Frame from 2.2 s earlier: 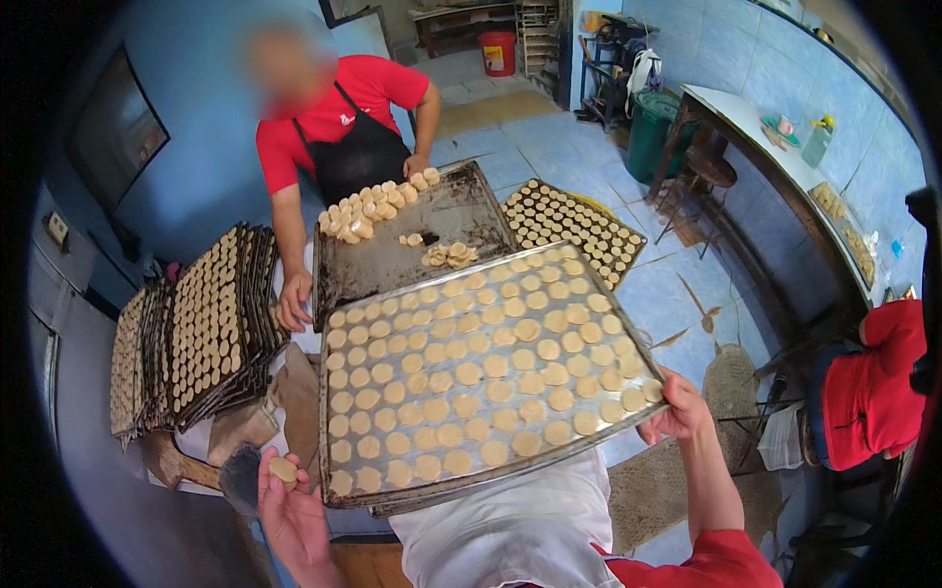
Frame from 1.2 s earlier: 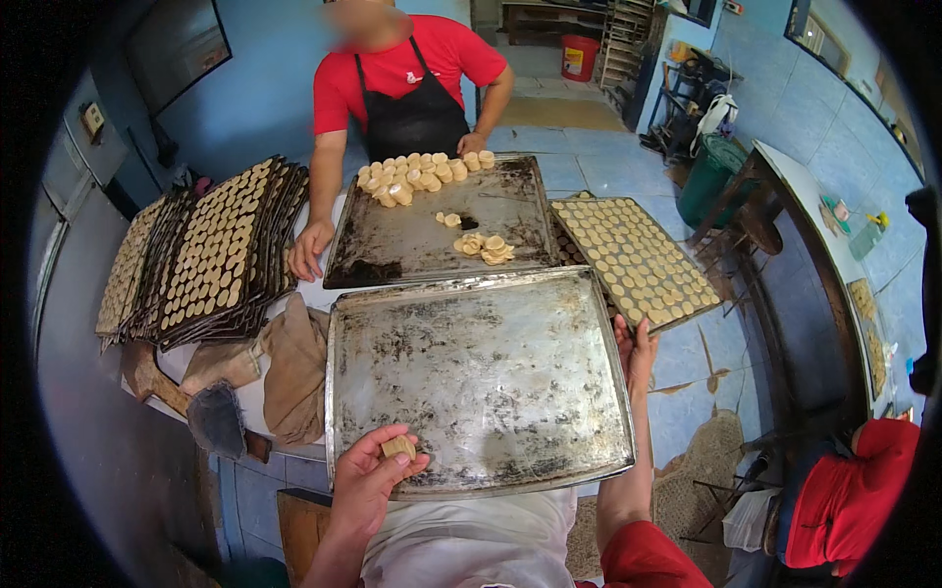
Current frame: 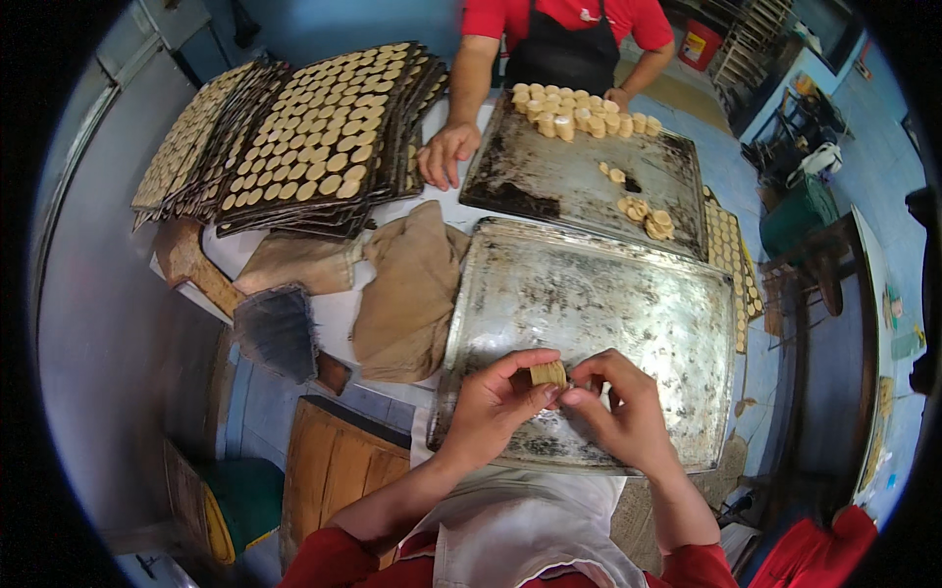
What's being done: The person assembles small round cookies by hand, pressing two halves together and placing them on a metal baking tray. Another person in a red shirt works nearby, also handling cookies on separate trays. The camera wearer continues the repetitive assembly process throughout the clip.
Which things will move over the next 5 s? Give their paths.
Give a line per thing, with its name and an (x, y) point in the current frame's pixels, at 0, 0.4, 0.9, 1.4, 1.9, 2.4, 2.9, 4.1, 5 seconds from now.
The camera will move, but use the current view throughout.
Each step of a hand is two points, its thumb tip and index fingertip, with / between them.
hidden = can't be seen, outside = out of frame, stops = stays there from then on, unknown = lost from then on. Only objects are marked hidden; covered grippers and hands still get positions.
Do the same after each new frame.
stack of dough rounds: (548, 375) (496, 345) (476, 306) (487, 300) (481, 295) (500, 285) (515, 285) (586, 293) hidden
left hand: (552, 389)/(556, 355) (503, 360)/(505, 324) (481, 317)/(481, 290) (494, 313)/(493, 280) (488, 307)/(487, 281) (505, 295)/(504, 269) (519, 297)/(519, 271) (579, 301)/(583, 303) (614, 308)/(621, 305)
right hand: (571, 391)/(577, 380) (582, 286)/(589, 283) (498, 265)/(513, 267) (537, 256)/(532, 266) (500, 295)/(506, 293) (523, 267)/(532, 268) (522, 293)/(538, 296) (592, 305)/(599, 302) (641, 279)/(649, 283)

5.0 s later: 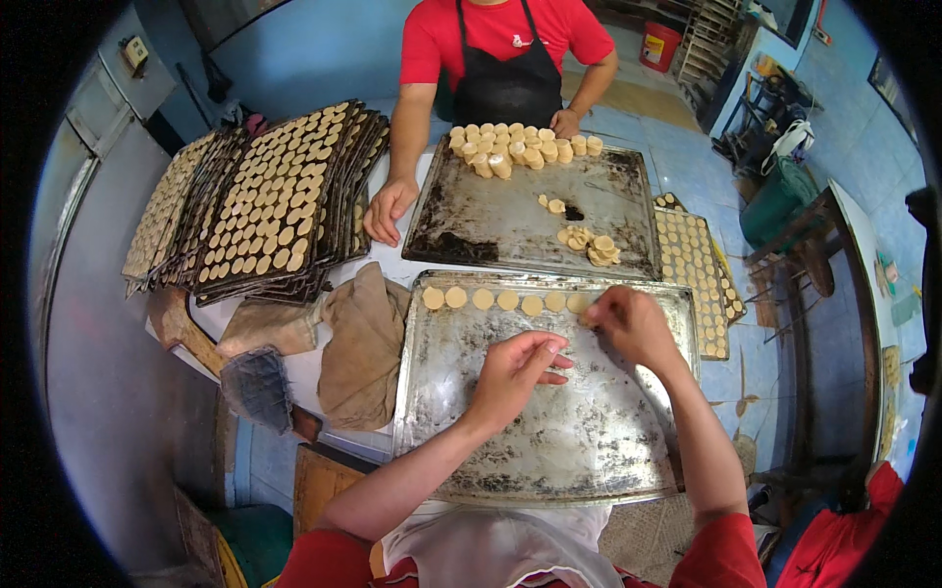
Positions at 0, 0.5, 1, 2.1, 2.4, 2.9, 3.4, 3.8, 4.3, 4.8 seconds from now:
stack of dough rounds: hidden hidden (545, 202) (431, 372) (415, 372) (416, 366) (433, 361) (458, 357) (482, 357) (517, 357)
left hand: (555, 346)/(567, 340) (562, 399)/(571, 362) (495, 420)/(506, 388) (439, 383)/(439, 354) (426, 382)/(424, 353) (425, 374)/(421, 348) (443, 371)/(442, 345) (465, 366)/(466, 340) (491, 366)/(493, 341) (524, 368)/(526, 341)
right hand: (588, 310)/(600, 312) (630, 284)/(638, 283) (540, 215)/(542, 189) (453, 385)/(455, 371) (439, 372)/(443, 371) (434, 357)/(444, 353) (459, 352)/(475, 350) (484, 353)/(494, 350) (520, 342)/(531, 338) (535, 357)/(548, 355)

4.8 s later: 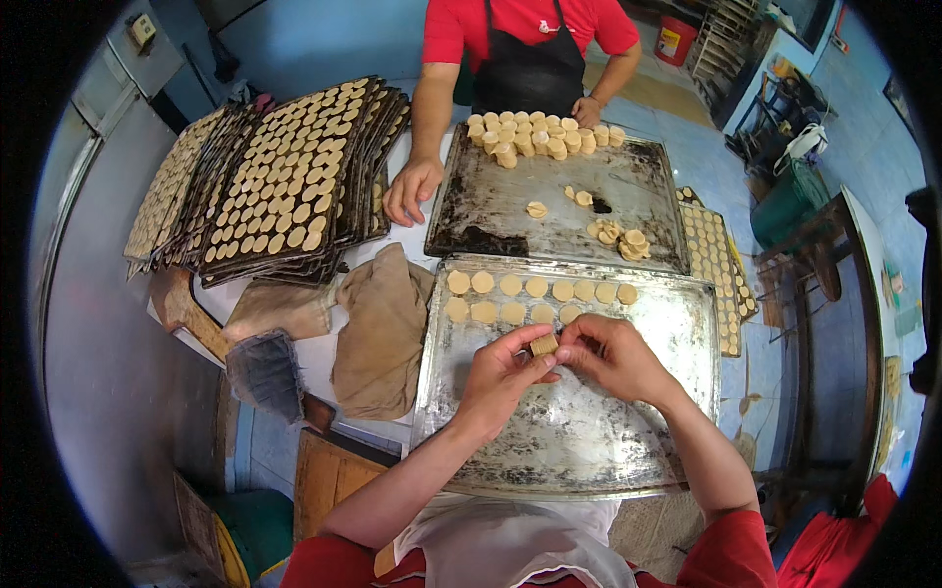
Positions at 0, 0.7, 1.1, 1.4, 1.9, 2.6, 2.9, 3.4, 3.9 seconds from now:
stack of dough rounds: (543, 345) (574, 350) (595, 351) (612, 346) (622, 349) (648, 357) (652, 356) (662, 370) (617, 374)
left hand: (551, 357)/(552, 329) (582, 359)/(581, 335) (601, 361)/(603, 337) (618, 358)/(619, 334) (628, 360)/(630, 336) (651, 367)/(655, 341) (656, 367)/(657, 342) (657, 375)/(653, 373) (611, 378)/(611, 380)
right hand: (564, 347)/(575, 345) (600, 345)/(603, 338) (626, 345)/(625, 344) (629, 354)/(634, 349) (662, 328)/(670, 329) (667, 354)/(671, 353) (688, 336)/(697, 336) (710, 330)/(716, 334) (653, 337)/(659, 329)

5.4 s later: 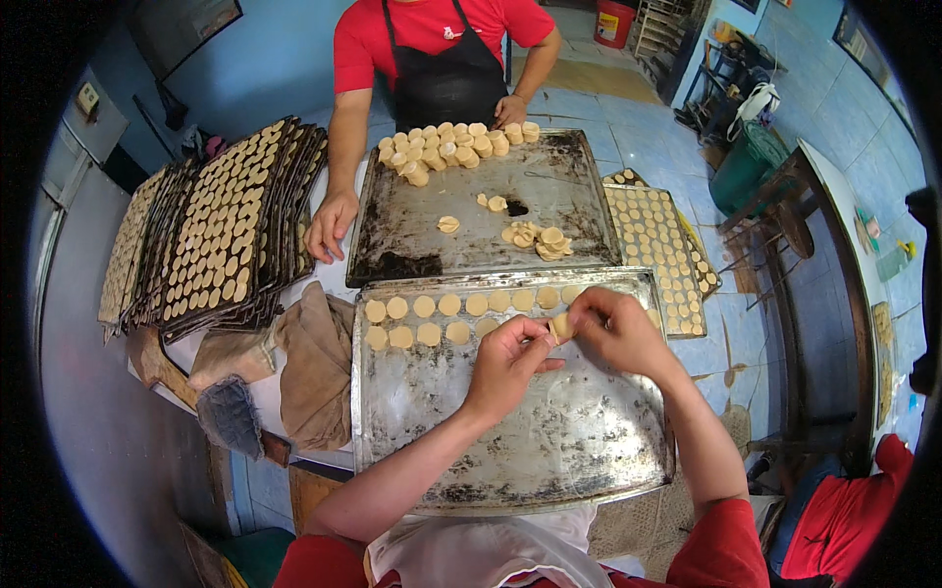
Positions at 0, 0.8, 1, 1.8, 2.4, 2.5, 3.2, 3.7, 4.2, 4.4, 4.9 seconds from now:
stack of dough rounds: (558, 329) (607, 330) hidden hidden hidden hidden hidden hidden hidden hidden hidden
stack of dough rounds: hidden hidden hidden hidden (515, 144) (525, 145) (391, 404) (361, 401) (376, 402) (389, 403) (420, 402)
left hand: (547, 336)/(555, 338) (594, 334)/(606, 330) (614, 333)/(625, 328) (454, 424)/(470, 397) (436, 428)/(450, 407) (437, 426)/(445, 400) (400, 413)/(399, 383) (373, 409)/(366, 383) (390, 411)/(384, 384) (401, 414)/(397, 385) (431, 411)/(432, 380)
right hand: (579, 317)/(581, 318) (620, 323)/(623, 324) (655, 282)/(664, 287) (532, 229)/(540, 206) (514, 156)/(521, 134) (517, 161)/(524, 138) (411, 408)/(410, 404) (383, 389)/(393, 385) (422, 366)/(425, 359) (410, 398)/(415, 390) (469, 364)/(476, 360)

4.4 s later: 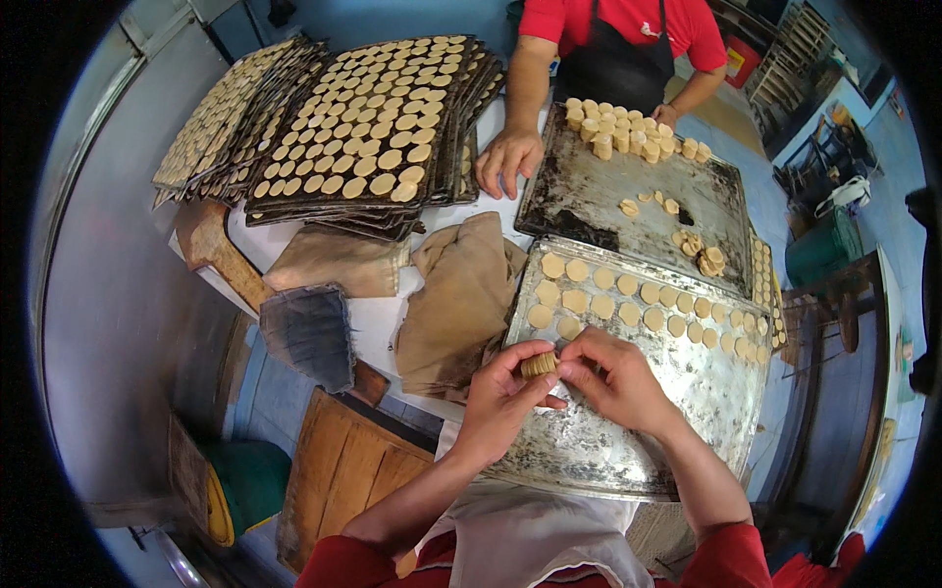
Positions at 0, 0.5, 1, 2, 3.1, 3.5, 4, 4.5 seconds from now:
stack of dough rounds: (539, 365) (570, 371) (598, 371) (636, 378) (651, 384) (662, 396) (658, 395) (669, 387)
left hand: (551, 379)/(552, 347) (582, 383)/(586, 352) (608, 387)/(615, 356) (641, 390)/(648, 362) (655, 396)/(665, 379) (654, 401)/(658, 400) (652, 395)/(661, 396) (669, 399)/(677, 368)
right hand: (570, 365)/(575, 358) (626, 346)/(630, 344) (644, 361)/(650, 361) (692, 374)/(688, 376) (686, 393)/(685, 391) (686, 395)/(687, 392) (713, 374)/(715, 382) (697, 377)/(702, 379)

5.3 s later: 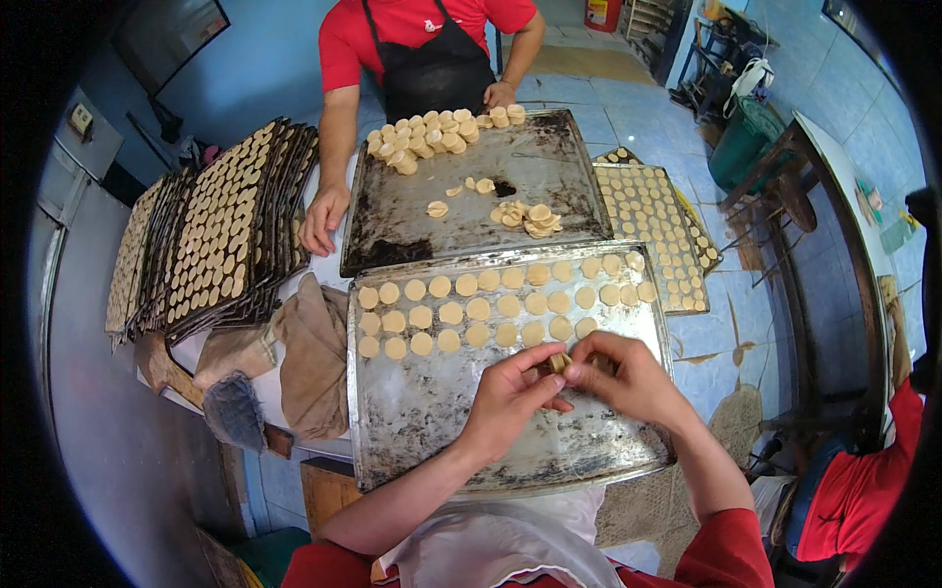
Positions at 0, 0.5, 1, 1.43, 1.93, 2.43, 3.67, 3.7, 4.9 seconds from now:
stack of dough rounds: (558, 363) (585, 359) (582, 359) (587, 364) (600, 378) (594, 380) hidden hidden hidden
left hand: (560, 379)/(568, 348) (584, 374)/(588, 340) (579, 369)/(580, 364) (582, 371)/(586, 372) (589, 383)/(600, 382) (585, 391)/(596, 390) (532, 439)/(530, 426) (528, 441)/(524, 428) (437, 412)/(441, 404)
right hand: (574, 370)/(586, 368) (612, 354)/(617, 353) (615, 345)/(624, 346) (649, 325)/(651, 324) (639, 360)/(640, 361) (604, 395)/(609, 391) (545, 420)/(527, 418) (537, 424)/(519, 426) (529, 131)/(527, 111)

